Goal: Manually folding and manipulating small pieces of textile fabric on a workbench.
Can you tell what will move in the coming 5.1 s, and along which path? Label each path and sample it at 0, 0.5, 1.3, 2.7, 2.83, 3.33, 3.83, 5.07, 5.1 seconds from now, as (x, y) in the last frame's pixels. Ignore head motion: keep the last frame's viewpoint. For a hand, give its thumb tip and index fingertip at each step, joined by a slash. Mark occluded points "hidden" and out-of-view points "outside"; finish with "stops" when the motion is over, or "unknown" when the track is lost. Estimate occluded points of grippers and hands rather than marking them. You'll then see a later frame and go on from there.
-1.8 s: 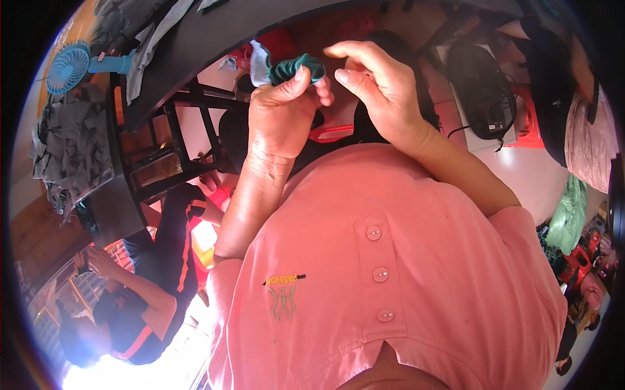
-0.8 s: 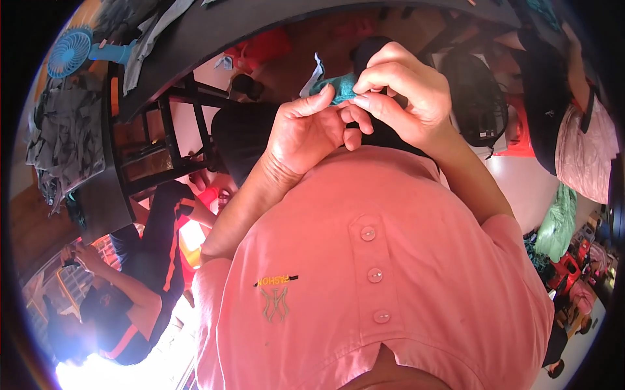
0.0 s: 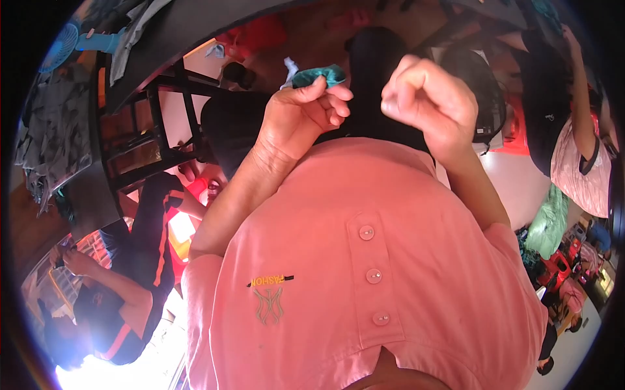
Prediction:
teal velvet fabric sleeve with grey backing: (314, 76) (328, 79) (334, 85) (368, 86) (373, 92) (390, 77) (378, 60) (360, 66) (361, 66)
left hand: (318, 73)/(339, 83) (344, 85)/(360, 92) (346, 85)/(359, 96) (211, 202)/(209, 195) (367, 106)/(383, 58) (369, 90)/(367, 84) (353, 78)/(344, 79) (344, 68)/(343, 64) (347, 69)/(348, 64)
right hand: (385, 101)/(401, 100) (368, 86)/(370, 79) (375, 98)/(387, 95) (382, 99)/(381, 86) (391, 100)/(382, 85) (397, 87)/(392, 63) (388, 54)/(392, 42) (357, 88)/(365, 82) (358, 86)/(367, 80)

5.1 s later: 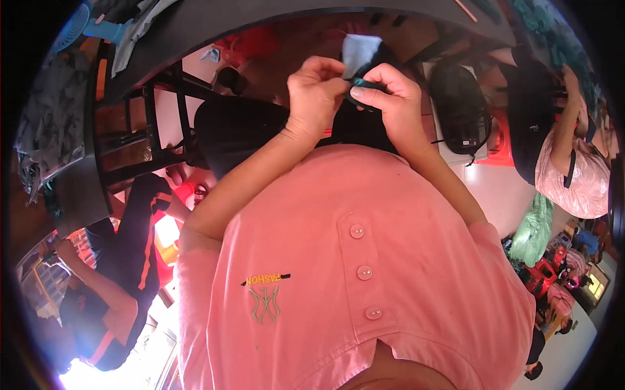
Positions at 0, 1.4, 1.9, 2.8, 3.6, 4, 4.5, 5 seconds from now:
teal velvet fabric sleeve with grey backing: (357, 78) (338, 76) (317, 81) (329, 79) (328, 81) (332, 93) (332, 95) (337, 101)
left hand: (343, 80)/(344, 76) (327, 72)/(336, 55) (309, 73)/(318, 60) (323, 90)/(344, 69) (318, 91)/(335, 74) (325, 95)/(356, 71) (323, 99)/(347, 87) (326, 104)/(342, 87)
right hand: (353, 97)/(362, 92) (328, 125)/(346, 122) (318, 158)/(340, 146) (339, 90)/(345, 90) (346, 93)/(349, 82) (343, 116)/(341, 93) (361, 80)/(350, 76) (356, 89)/(350, 83)

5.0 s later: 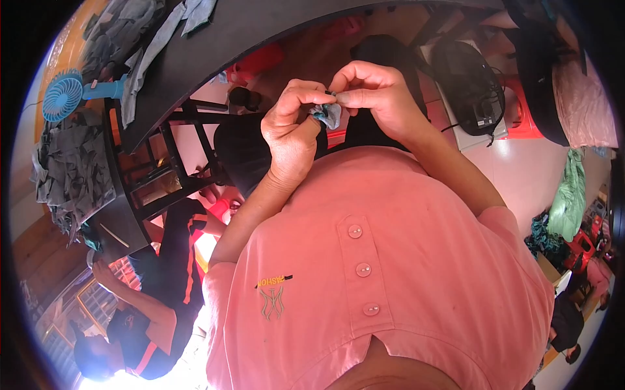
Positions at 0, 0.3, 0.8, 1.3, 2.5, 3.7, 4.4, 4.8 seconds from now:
teal velvet fabric sleeve with grey backing: (327, 113) (328, 110) (325, 105) (311, 100) (300, 97) (350, 111) (332, 79) (332, 139)
left hand: (320, 117)/(327, 100) (322, 111)/(327, 91) (325, 107)/(333, 91) (310, 102)/(317, 86) (300, 101)/(299, 94) (346, 122)/(352, 197) (332, 138)/(369, 147) (306, 146)/(354, 164)
right hand: (342, 97)/(335, 93) (343, 99)/(339, 93) (341, 99)/(341, 93) (334, 102)/(326, 93) (316, 89)/(298, 85) (309, 111)/(310, 117) (293, 101)/(299, 102) (390, 115)/(378, 113)

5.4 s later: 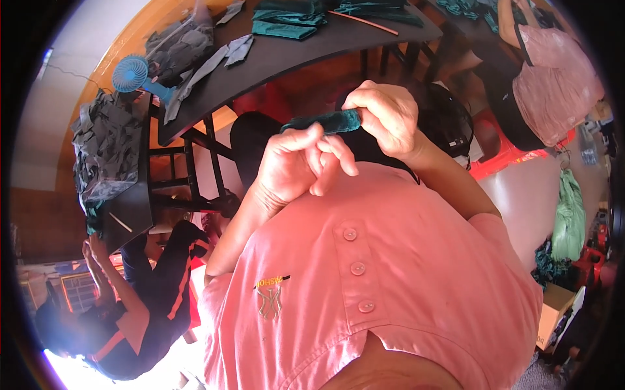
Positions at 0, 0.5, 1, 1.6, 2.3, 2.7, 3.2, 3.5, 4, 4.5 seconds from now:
teal velvet fabric sleeve with grey backing: (324, 123) (318, 112) (300, 110) (301, 97) (317, 106) (309, 115) (306, 110) (305, 112) (322, 120) (391, 90)
left hand: (316, 121)/(341, 160) (316, 117)/(346, 145) (338, 127)/(333, 93) (322, 98)/(328, 88) (297, 103)/(338, 130) (306, 112)/(324, 153) (292, 105)/(309, 138) (295, 104)/(319, 126) (296, 111)/(305, 129) (314, 120)/(346, 125)
right hand: (359, 111)/(352, 105) (353, 105)/(352, 102) (334, 93)/(330, 93) (329, 116)/(330, 123) (340, 103)/(331, 92) (340, 115)/(331, 109) (335, 116)/(334, 103) (332, 117)/(327, 107) (341, 122)/(343, 105) (418, 56)/(415, 55)

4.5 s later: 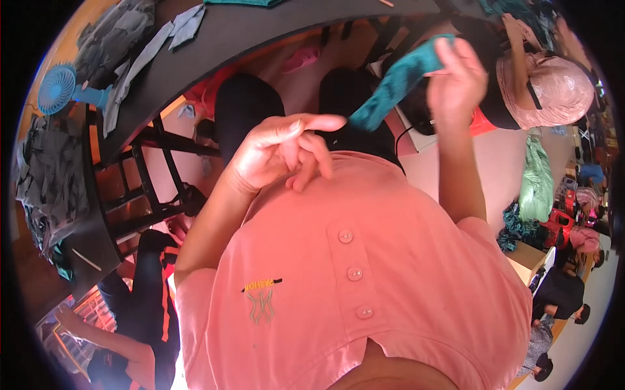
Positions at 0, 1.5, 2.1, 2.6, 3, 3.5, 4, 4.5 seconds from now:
teal velvet fabric sleeve with grey backing: (398, 81) outside outside outside stops
grey-blue fabric sleeve with teal lining: (186, 25) (186, 25) (186, 25) (186, 25) (186, 25) (186, 25) (223, 9) (275, 16)
left hand: (300, 117)/(338, 120) outside outside (102, 79)/(104, 76) unknown
right hand: (431, 44)/(425, 40) outside outside outside outside outside outside (296, 43)/(272, 0)

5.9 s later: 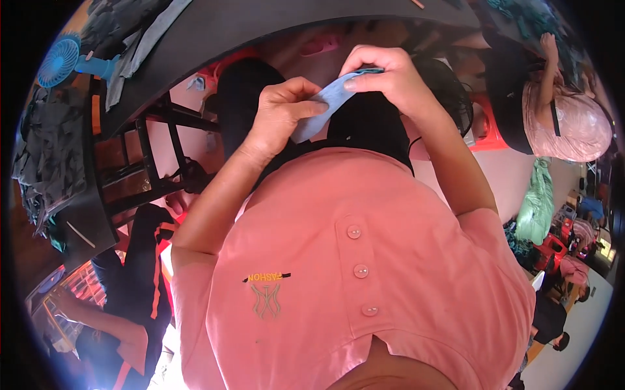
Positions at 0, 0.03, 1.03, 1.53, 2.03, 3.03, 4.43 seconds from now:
grey-blue fabric sleeve with teal lining: (330, 99) (334, 97) (371, 89) (372, 95) (370, 94) (367, 94) (363, 90)
left hand: (322, 110)/(322, 99) (326, 109)/(325, 98) (358, 106)/(354, 101) (366, 99)/(365, 100) (362, 101)/(360, 102) (363, 105)/(358, 101) (357, 96)/(355, 94)
right hand: (350, 88)/(347, 85) (356, 82)/(352, 78) (386, 110)/(382, 107) (375, 102)/(373, 103) (370, 103)/(369, 106) (369, 99)/(372, 103) (367, 96)/(366, 98)

